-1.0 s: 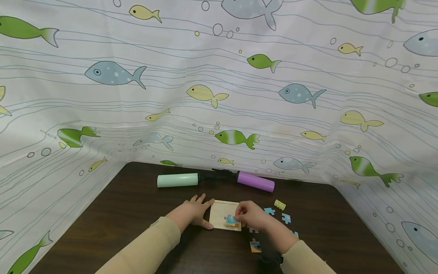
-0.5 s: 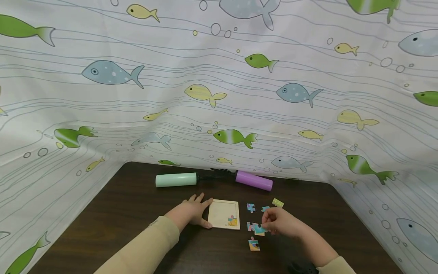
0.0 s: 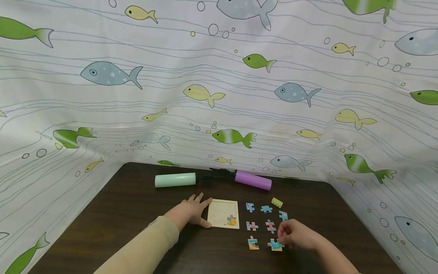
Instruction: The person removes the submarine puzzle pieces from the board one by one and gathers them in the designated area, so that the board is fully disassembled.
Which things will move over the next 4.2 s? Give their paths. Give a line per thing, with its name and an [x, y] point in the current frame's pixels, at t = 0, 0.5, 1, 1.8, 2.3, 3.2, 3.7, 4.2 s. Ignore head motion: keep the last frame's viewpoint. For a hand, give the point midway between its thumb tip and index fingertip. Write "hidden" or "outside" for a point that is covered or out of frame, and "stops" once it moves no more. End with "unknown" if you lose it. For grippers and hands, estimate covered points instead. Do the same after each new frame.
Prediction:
orange and blue corner puzzle piece: [231, 221] [231, 221] [231, 221] [231, 221] [231, 221] [244, 220] [277, 231] [298, 252]
right hand: [276, 242] [275, 240] [248, 228] [228, 222] [227, 223] [241, 216] [274, 226] [294, 246]

